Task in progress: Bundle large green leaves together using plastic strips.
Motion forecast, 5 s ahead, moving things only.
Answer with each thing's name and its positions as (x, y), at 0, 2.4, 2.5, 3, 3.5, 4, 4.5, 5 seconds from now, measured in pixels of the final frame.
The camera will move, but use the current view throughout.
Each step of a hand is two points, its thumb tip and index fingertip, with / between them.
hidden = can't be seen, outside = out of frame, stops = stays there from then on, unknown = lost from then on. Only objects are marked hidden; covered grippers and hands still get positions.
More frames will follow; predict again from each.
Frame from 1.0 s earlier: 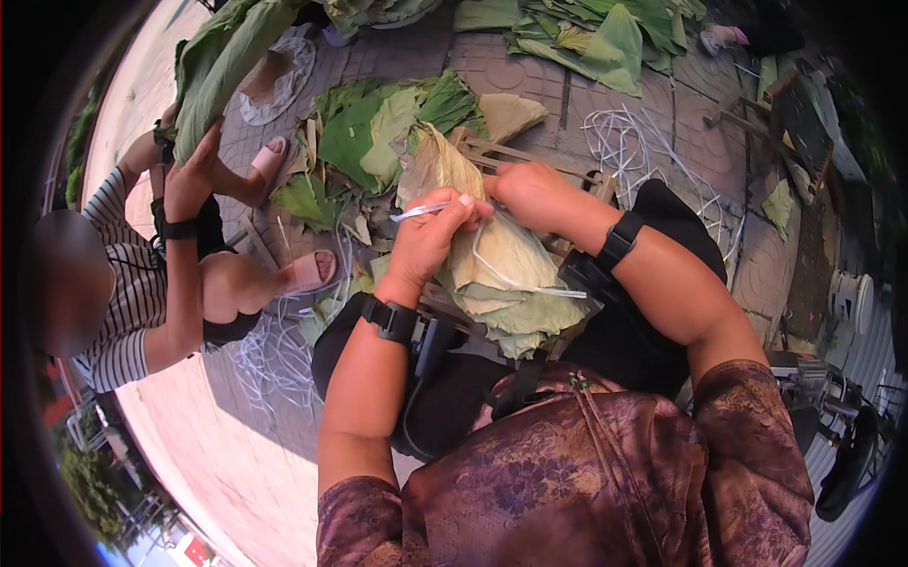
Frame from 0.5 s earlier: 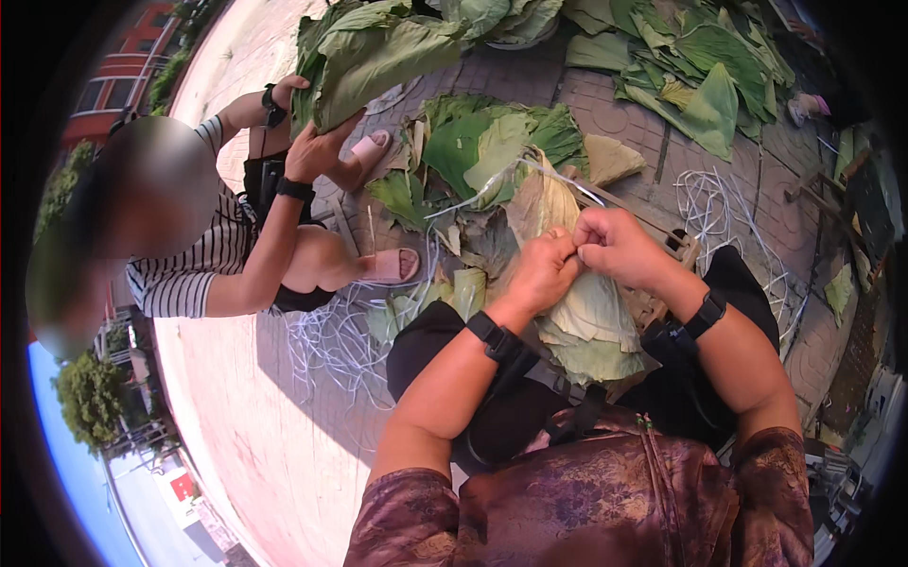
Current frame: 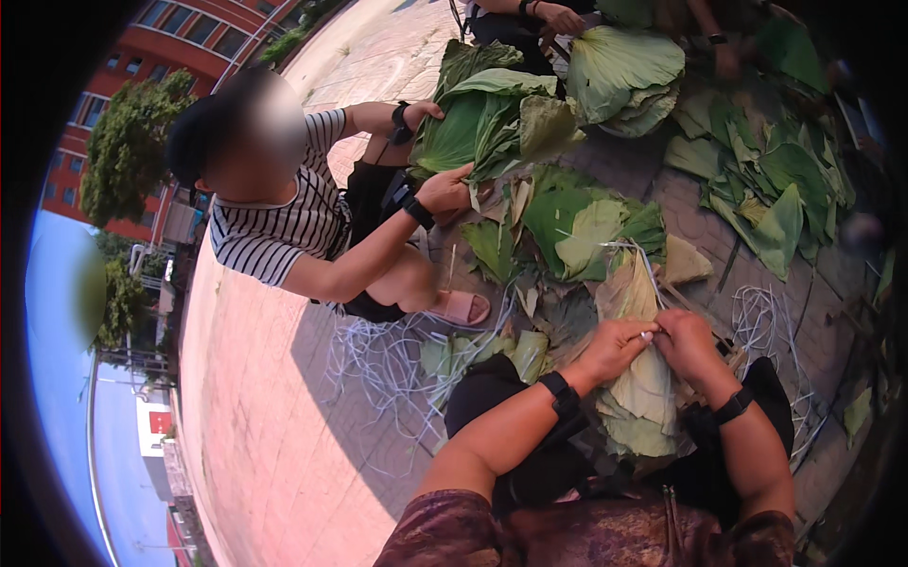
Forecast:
pale dried leaf bundle: (637, 361) (637, 361) (637, 361) (633, 301) (424, 338) (453, 423) (474, 407) (481, 395)
white plastic strip: (650, 319) (648, 324) (642, 333) (648, 315) (485, 383) hidden hidden hidden
left hand: (650, 336)/(656, 326) (614, 331)/(608, 328) (610, 332)/(603, 333) (627, 318)/(608, 286) (417, 390)/(366, 342) (450, 457)/(433, 433) (471, 438)/(456, 413) (486, 434)/(469, 408)
right hand: (659, 334)/(659, 329) (687, 318)/(687, 311) (683, 326)/(684, 321) (661, 314)/(654, 300) (709, 300)/(701, 287) (762, 293)/(758, 284) (781, 291)/(778, 280) (775, 297)/(772, 285)

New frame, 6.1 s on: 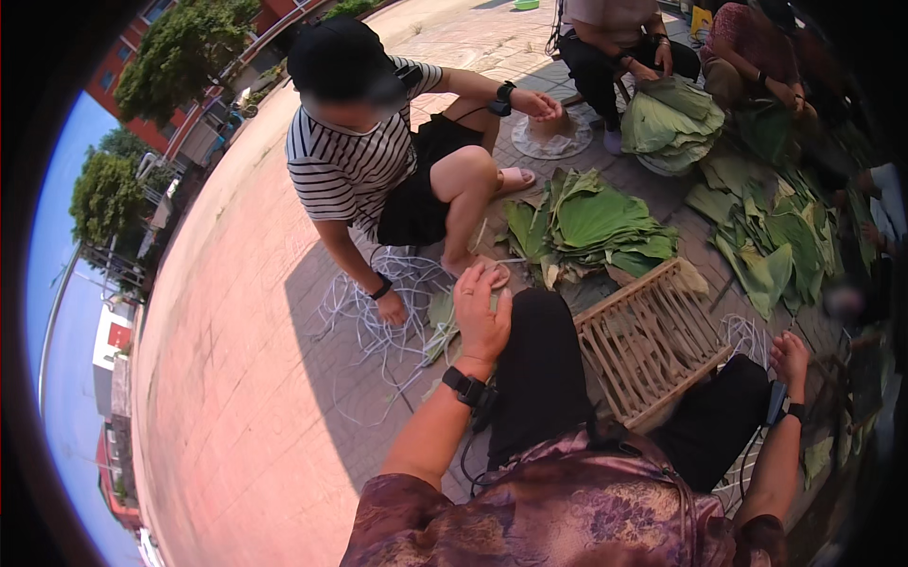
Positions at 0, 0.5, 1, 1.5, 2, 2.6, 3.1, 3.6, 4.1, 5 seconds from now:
white plastic strip: hidden hidden hidden hidden hidden hidden hidden hidden (735, 399) (724, 281)
left hand: (505, 292)/(495, 273) (609, 391)/(617, 363) (671, 306)/(679, 301) (770, 440)/(786, 418) (758, 472)/(766, 457) (568, 380)/(580, 351) (612, 358)/(635, 321) (595, 371)/(620, 323) (606, 376)/(634, 326) (585, 248)/(581, 249)
right hand: (785, 334)/(782, 331) (738, 420)/(736, 418) (733, 433)/(730, 434) (738, 430)/(734, 436) (726, 419)/(730, 423) (718, 438)/(720, 439) (701, 439)/(700, 439) (711, 393)/(715, 383) (741, 387)/(741, 384) (735, 284)/(736, 277)

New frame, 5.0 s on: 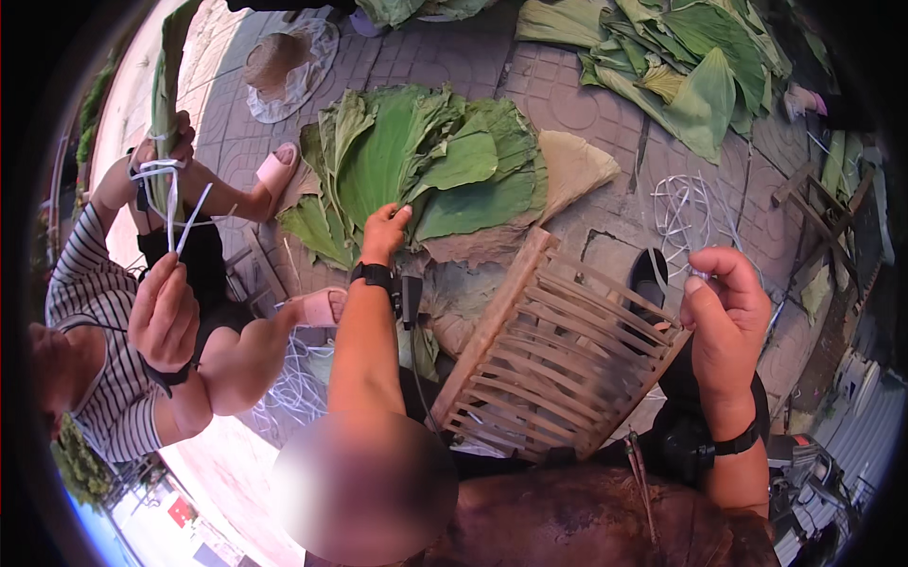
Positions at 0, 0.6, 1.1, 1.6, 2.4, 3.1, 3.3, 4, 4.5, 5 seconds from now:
bunch of large green leaves: (397, 153) (417, 155) (366, 145) (575, 322) (557, 327) (580, 354) (565, 368) (587, 348) (578, 301) (603, 343)
white plastic strip: (670, 276) (654, 270) (658, 290) (728, 266) (609, 372) (671, 357) (673, 341) (677, 287) (711, 353) hidden
left hand: (406, 207)/(403, 206) (431, 214)/(395, 196) (364, 205)/(356, 201) (501, 397)/(513, 376) (502, 366)/(496, 350) (540, 401)/(530, 382) (521, 369)/(508, 359) (541, 399)/(539, 382) (525, 345)/(506, 299) (544, 374)/(547, 349)
right hand: (694, 281)/(696, 259) (672, 290)/(673, 272) (675, 292)/(673, 274) (733, 257)/(732, 240) (590, 418)/(577, 413) (597, 393)/(596, 375) (664, 409)/(676, 396) (577, 388)/(573, 377) (742, 387)/(744, 370) unknown

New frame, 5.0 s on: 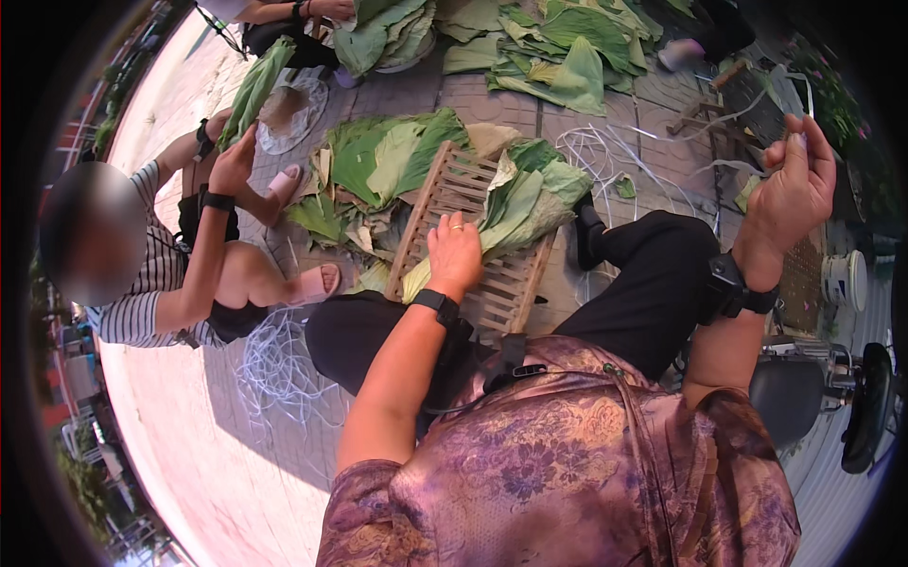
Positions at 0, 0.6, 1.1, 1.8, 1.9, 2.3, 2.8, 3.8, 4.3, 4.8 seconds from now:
bunch of large green leaves: (511, 220) (476, 204) (410, 200) (367, 198) (390, 177) (417, 160) (471, 218) (324, 171) (438, 238) (433, 155)
white plastic strip: (787, 99) (576, 81) (478, 102) (389, 126) (395, 127) (424, 101) (459, 145) (419, 193) (458, 175) (433, 223)
left hand: (471, 250)/(467, 227) (464, 246)/(454, 226) (426, 247)/(401, 236) (394, 228)/(391, 215) (406, 228)/(399, 212) (404, 234)/(387, 201) (440, 226)/(450, 177) (338, 215)/(337, 203) (394, 249)/(409, 230) (434, 230)/(429, 189)
right hand: (803, 137)/(808, 120) (602, 72)/(591, 57) (508, 112)/(497, 105) (451, 125)/(449, 130) (445, 121)/(441, 133) (468, 132)/(463, 147) (479, 179)/(475, 177) (518, 185)/(524, 188) (515, 129)/(522, 135) (490, 231)/(489, 239)

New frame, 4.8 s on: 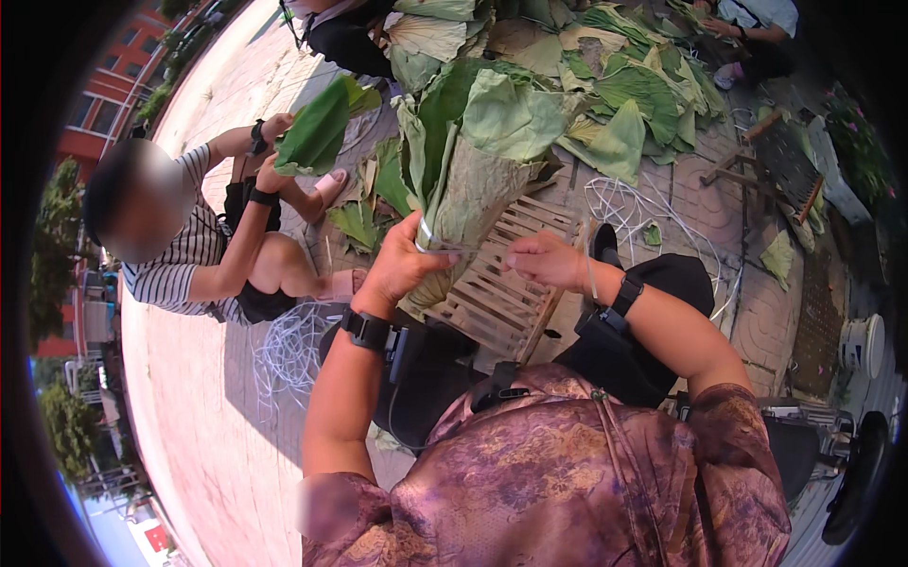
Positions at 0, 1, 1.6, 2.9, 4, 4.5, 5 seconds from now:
bunch of large green leaves: (461, 191) (501, 266) (501, 271) (498, 278) stops
white plastic strip: (457, 252) (470, 214) (473, 249) (489, 285) (478, 270) (487, 270) (492, 273)
left hand: (456, 259)/(456, 220) (478, 255)/(479, 242) (499, 261)/(502, 255) (479, 251)/(481, 244) (473, 259)/(468, 270) (464, 230)/(482, 253) (515, 271)/(514, 269)
right hand: (509, 267)/(508, 273) (483, 250)/(489, 249) (461, 244)/(462, 251) (525, 314)/(530, 305) (510, 235)/(508, 231) (537, 251)/(534, 248) (504, 257)/(499, 252)

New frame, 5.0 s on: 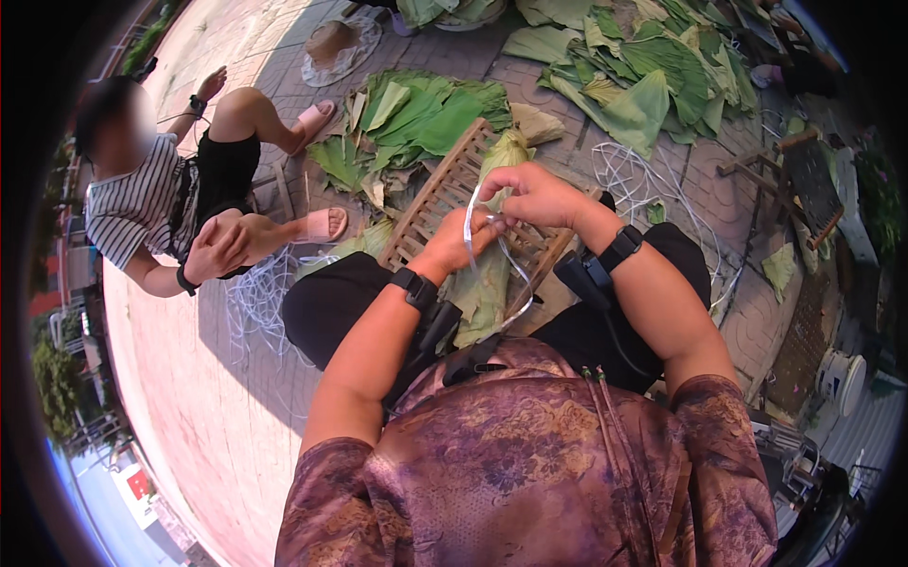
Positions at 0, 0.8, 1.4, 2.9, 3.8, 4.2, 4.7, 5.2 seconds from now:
bunch of large green leaves: (490, 244) (490, 244) (490, 244) (489, 240) (195, 354) (273, 321) hidden hidden
white plastic strip: (480, 230) (491, 225) (495, 235) (493, 221) (169, 357) (296, 327) hidden hidden
left hand: (506, 230)/(505, 227) (464, 205)/(471, 202) (479, 222)/(478, 214) (477, 242)/(446, 227) (198, 333)/(181, 337) (304, 349)/(271, 339) (292, 290)/(280, 283) (470, 249)/(470, 204)
right hand: (496, 214)/(491, 208) (530, 246)/(537, 239) (484, 222)/(466, 205) (522, 232)/(524, 229) (529, 175)/(518, 165) (566, 168)/(559, 159) (715, 182)/(710, 176) (618, 271)/(618, 270)

